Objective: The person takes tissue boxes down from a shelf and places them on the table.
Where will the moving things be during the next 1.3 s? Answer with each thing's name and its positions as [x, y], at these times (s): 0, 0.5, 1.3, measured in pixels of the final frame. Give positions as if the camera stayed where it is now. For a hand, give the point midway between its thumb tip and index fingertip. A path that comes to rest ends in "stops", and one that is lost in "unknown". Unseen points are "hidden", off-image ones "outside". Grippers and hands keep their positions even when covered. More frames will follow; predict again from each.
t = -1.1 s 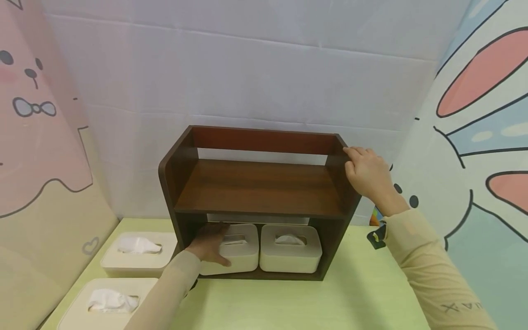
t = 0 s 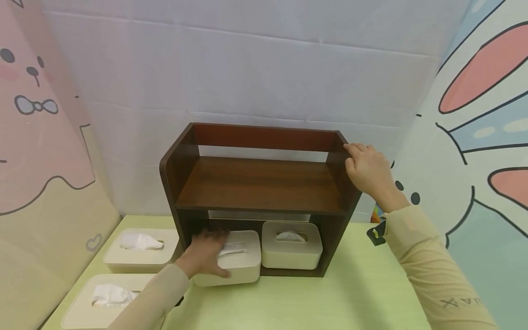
cream tissue box: [228, 258] [227, 274] hidden
left hand: [228, 253] [229, 270] unknown

